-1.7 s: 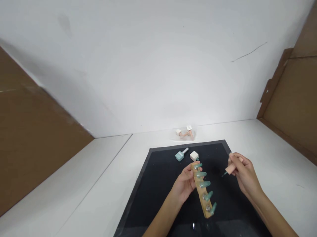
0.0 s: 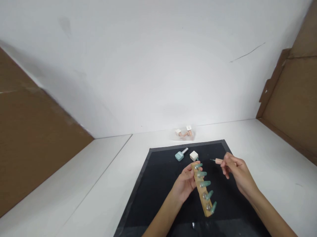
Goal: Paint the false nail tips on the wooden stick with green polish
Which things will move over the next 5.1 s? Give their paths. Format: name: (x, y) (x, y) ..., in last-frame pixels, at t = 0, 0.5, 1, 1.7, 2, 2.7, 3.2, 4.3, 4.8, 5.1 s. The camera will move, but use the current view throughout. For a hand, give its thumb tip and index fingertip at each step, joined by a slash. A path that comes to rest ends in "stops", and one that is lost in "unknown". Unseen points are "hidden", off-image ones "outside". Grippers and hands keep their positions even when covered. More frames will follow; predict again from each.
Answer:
right hand: (223, 156)/(222, 169) (222, 157)/(221, 165) (219, 161)/(221, 167) (229, 154)/(223, 172) (221, 158)/(221, 173) (217, 165)/(223, 166) (227, 156)/(224, 170) (220, 160)/(216, 164) (222, 159)/(222, 170) (217, 165)/(220, 166)

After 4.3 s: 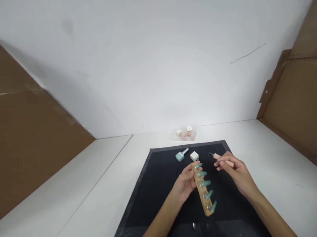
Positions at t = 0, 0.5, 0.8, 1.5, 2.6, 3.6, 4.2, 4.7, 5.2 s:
polish brush with peach cap: (221, 159) (222, 161) (222, 158) (222, 160) (224, 172) (220, 174) (221, 173) stops
right hand: (220, 160)/(216, 164) (222, 159)/(222, 170) (217, 165)/(220, 166) (224, 159)/(220, 162) (222, 164)/(224, 173) (218, 168)/(219, 175) (218, 165)/(220, 174) (221, 161)/(224, 172) (222, 164)/(221, 174)

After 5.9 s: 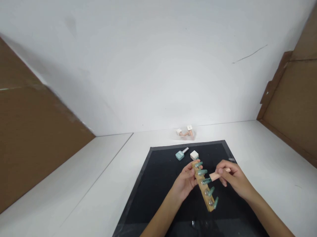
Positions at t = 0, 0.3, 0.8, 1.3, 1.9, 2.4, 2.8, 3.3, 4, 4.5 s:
polish brush with peach cap: (218, 174) (218, 175) (220, 173) (220, 174) (220, 173) (222, 172) (221, 164) (222, 160) (223, 157) (221, 161)
right hand: (218, 168)/(217, 176) (218, 167)/(217, 175) (218, 163)/(220, 174) (219, 166)/(219, 175) (219, 163)/(220, 174) (221, 161)/(222, 172) (222, 159)/(221, 165) (221, 163)/(224, 168) (225, 160)/(223, 163) (235, 157)/(223, 168)

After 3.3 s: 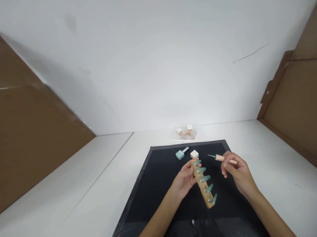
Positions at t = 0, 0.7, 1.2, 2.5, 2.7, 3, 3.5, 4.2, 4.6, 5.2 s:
polish brush with peach cap: (223, 159) (224, 156) (223, 160) (220, 161) (219, 165) (220, 170) stops
right hand: (223, 162)/(225, 166) (226, 159)/(224, 162) (237, 156)/(225, 166) (222, 162)/(221, 168) (223, 165)/(221, 172) (221, 167)/(222, 175) (222, 171)/(220, 177) stops

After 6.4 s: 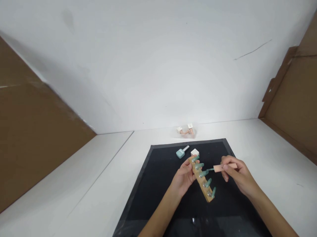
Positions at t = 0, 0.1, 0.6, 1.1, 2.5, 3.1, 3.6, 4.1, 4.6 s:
wooden stick with green false nail tips: (203, 179) (203, 179) (202, 171) (202, 169) (202, 170) stops
left hand: (193, 165)/(194, 157) (194, 165)/(195, 157) (193, 158)/(194, 155) (195, 158)/(197, 157) (196, 160)/(201, 154) (195, 160)/(200, 155) (196, 161)/(200, 155) stops
right hand: (222, 165)/(223, 171) (222, 165)/(223, 171) (225, 163)/(224, 168) (227, 159)/(226, 164) (218, 163)/(218, 166) (225, 159)/(223, 161) (219, 159)/(219, 163) (223, 158)/(221, 163) (218, 161)/(218, 165)

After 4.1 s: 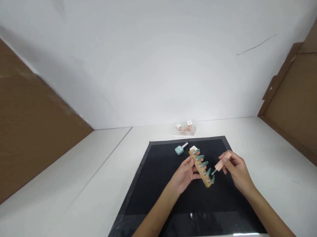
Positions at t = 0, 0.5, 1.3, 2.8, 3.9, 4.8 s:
polish brush with peach cap: (221, 163) (218, 165) (222, 160) (221, 155) (219, 161) (216, 164)
left hand: (195, 159)/(199, 153) (196, 160)/(201, 154) (195, 160)/(199, 156) (197, 161)/(203, 158) stops
right hand: (222, 157)/(220, 161) (217, 160)/(217, 163) (222, 154)/(220, 159) (224, 151)/(219, 151) (219, 155)/(216, 158) (216, 158)/(214, 163)

